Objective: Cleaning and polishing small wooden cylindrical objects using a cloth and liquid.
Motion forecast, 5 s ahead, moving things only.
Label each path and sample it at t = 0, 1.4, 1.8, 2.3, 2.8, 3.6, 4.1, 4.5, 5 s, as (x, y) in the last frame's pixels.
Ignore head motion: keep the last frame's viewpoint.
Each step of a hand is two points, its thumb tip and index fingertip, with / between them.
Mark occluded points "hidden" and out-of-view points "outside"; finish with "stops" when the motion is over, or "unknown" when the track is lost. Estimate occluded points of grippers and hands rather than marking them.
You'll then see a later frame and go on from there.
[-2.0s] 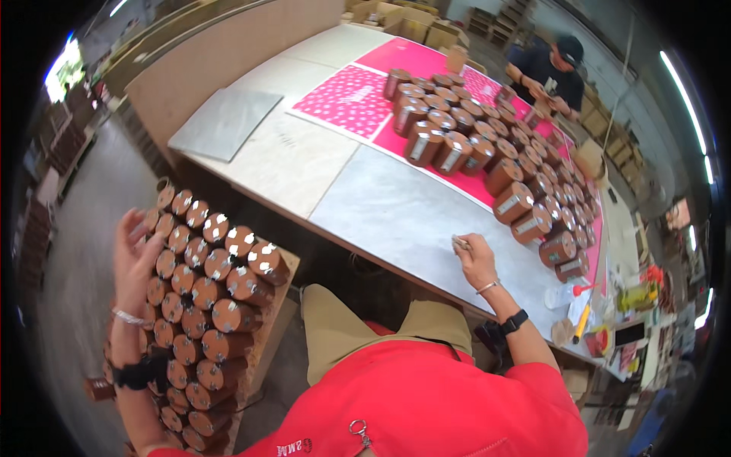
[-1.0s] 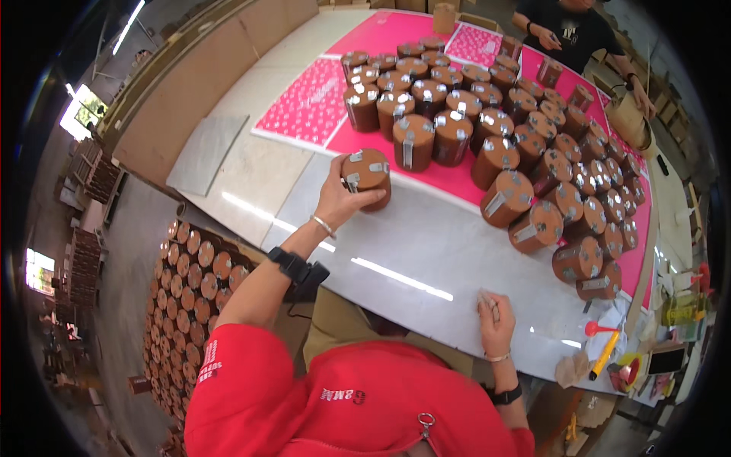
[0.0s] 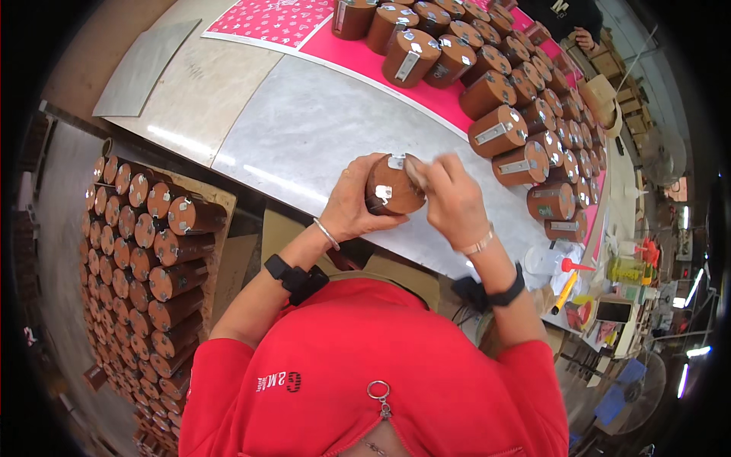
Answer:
brown wooden cylinder with metal strips: (394, 185) (399, 188) (398, 186) (404, 186) (404, 181) (410, 188) (419, 181) (419, 191) (418, 185)
small beige polishing cloth: (415, 171) (460, 176) (435, 209) (426, 180) (423, 168) (425, 177) (407, 177) (439, 173) (397, 185)
left hand: (401, 219)/(385, 156) (400, 222)/(388, 157) (398, 222)/(382, 157) (391, 216)/(388, 156) (394, 213)/(377, 156) (396, 224)/(376, 167) (387, 213)/(387, 160) (391, 219)/(399, 171) (395, 222)/(381, 164)
right hand: (418, 188)/(409, 171) (455, 193)/(447, 175) (438, 224)/(432, 206) (434, 188)/(435, 170) (418, 188)/(417, 170) (430, 189)/(428, 175) (414, 185)/(414, 167) (440, 185)/(443, 172) (419, 187)/(419, 174)

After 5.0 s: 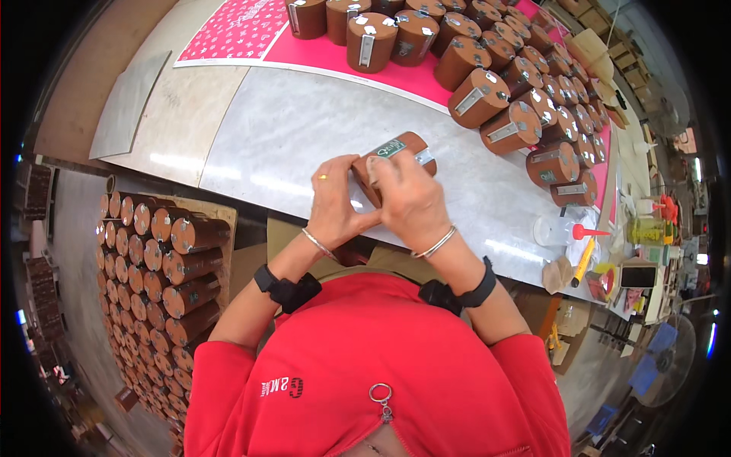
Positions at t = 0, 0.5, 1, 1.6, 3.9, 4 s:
brown wooden cylinder with metal strips: (395, 167) (395, 169) (399, 170) (407, 182) (394, 179) (396, 180)
small beige polishing cloth: (373, 170) (417, 143) (397, 164) (446, 151) (407, 196) (414, 201)
left hand: (384, 209)/(358, 153) (380, 206)/(367, 153) (390, 213)/(367, 155) (394, 225)/(375, 164) (397, 209)/(379, 152) (398, 208)/(378, 151)
right hand: (398, 168)/(394, 155) (416, 159)/(414, 142) (395, 174)/(393, 160) (445, 155)/(446, 145) (408, 207)/(400, 189) (420, 215)/(414, 199)

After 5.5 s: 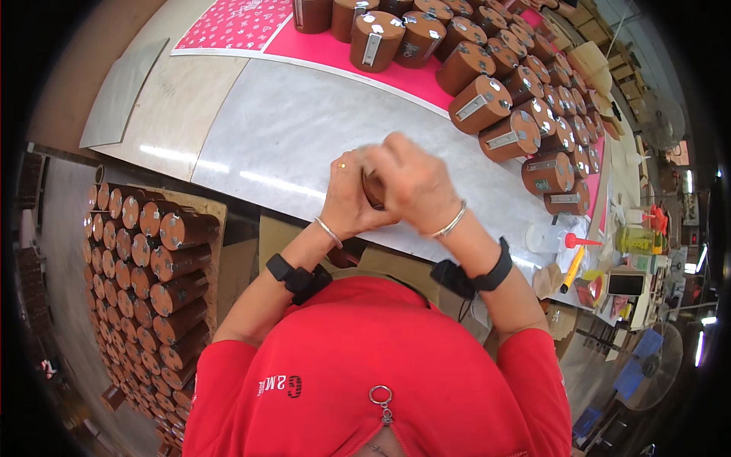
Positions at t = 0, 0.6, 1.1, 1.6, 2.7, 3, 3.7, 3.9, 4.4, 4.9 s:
brown wooden cylinder with metal strips: (384, 183) (390, 175) (382, 184) (395, 174) (142, 417) (143, 426) (131, 414) stops
small beige polishing cloth: hidden (396, 176) (443, 197) (471, 210) hidden hidden hidden hidden hidden hidden
left hand: (400, 212)/(385, 157) (402, 208)/(377, 149) (392, 212)/(380, 162) (392, 216)/(372, 150) (147, 397)/(148, 415) (144, 409)/(153, 429) (133, 400)/(142, 418) stops
right hand: (383, 172)/(368, 158) (410, 187)/(400, 175) (380, 167)/(367, 157) (470, 213)/(470, 210) (401, 177)/(405, 165) (396, 159)/(405, 148) (405, 139)/(416, 130) (401, 140)/(413, 130) (390, 152)/(407, 140) (404, 147)/(415, 137)

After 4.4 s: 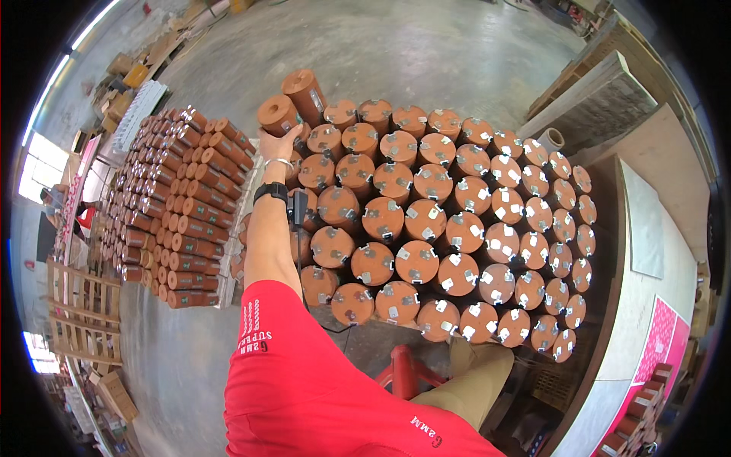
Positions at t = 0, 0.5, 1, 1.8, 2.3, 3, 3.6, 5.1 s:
left hand: (301, 125)/(267, 125) (303, 125)/(268, 123) (300, 125)/(267, 126) (303, 124)/(267, 123) (299, 124)/(264, 125) (299, 125)/(265, 123) (250, 112)/(251, 109) (586, 453)/(608, 425)

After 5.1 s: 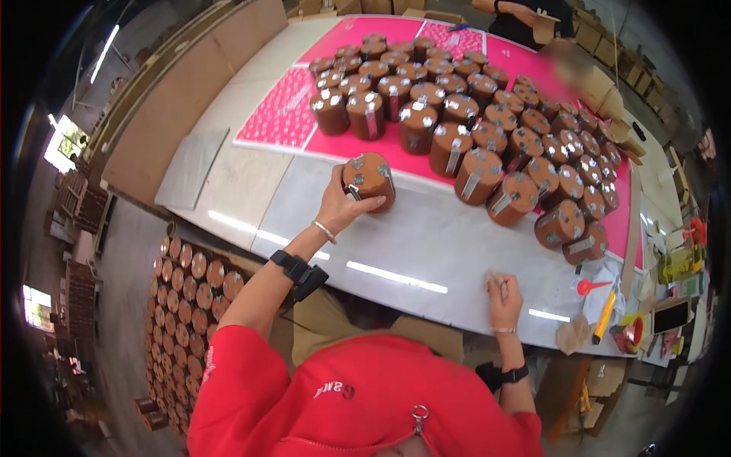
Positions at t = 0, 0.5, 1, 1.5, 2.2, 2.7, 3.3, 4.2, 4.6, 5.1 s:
brown wooden cylinder with metal strips: (369, 183) (373, 241) (376, 244) stops
small beige polishing cloth: (496, 281) (432, 240) (372, 237) (394, 255) (374, 248) (365, 242) (366, 243) (370, 235) (368, 268) (396, 254)
left hand: (382, 198)/(354, 167) (384, 269)/(362, 220) (391, 271)/(365, 223) (394, 273)/(366, 223) (393, 273)/(366, 224) (393, 275)/(366, 226) (393, 273)/(364, 224) (396, 272)/(367, 223) (387, 269)/(362, 225) (391, 270)/(361, 221)
right hand: (492, 281)/(494, 278) (425, 241)/(427, 233) (385, 244)/(370, 232) (400, 261)/(391, 249) (382, 256)/(372, 247) (374, 247)/(366, 238) (380, 248)/(373, 240) (380, 240)/(375, 232) (381, 277)/(367, 267) (406, 264)/(397, 253)

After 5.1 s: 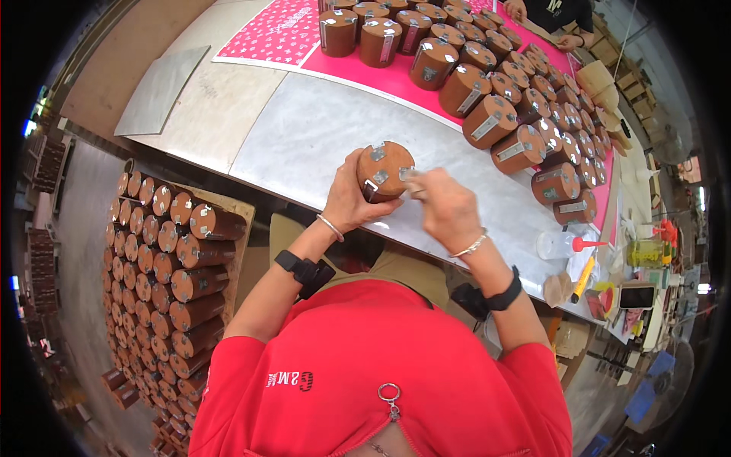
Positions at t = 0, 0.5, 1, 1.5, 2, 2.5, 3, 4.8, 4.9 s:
brown wooden cylinder with metal strips: (385, 171) (381, 171) (394, 157) (400, 170) (407, 181) (412, 181) (411, 178) (422, 191) (422, 190)
small beige polishing cloth: (413, 183) (402, 135) (457, 171) (382, 172) (432, 155) (384, 188) (442, 156) (458, 164) (457, 162)
left hand: (396, 203)/(365, 147) (395, 203)/(365, 150) (393, 189)/(376, 134) (391, 206)/(364, 158) (399, 212)/(380, 163) (395, 214)/(383, 168) (404, 212)/(381, 156) (411, 222)/(402, 173) (411, 224)/(400, 173)
right hand: (422, 195)/(417, 181) (399, 133)/(406, 129) (451, 169)/(455, 162) (386, 180)/(383, 169) (422, 170)/(419, 161) (394, 195)/(390, 186) (444, 164)/(445, 151) (456, 167)/(459, 157) (453, 169)/(455, 160)

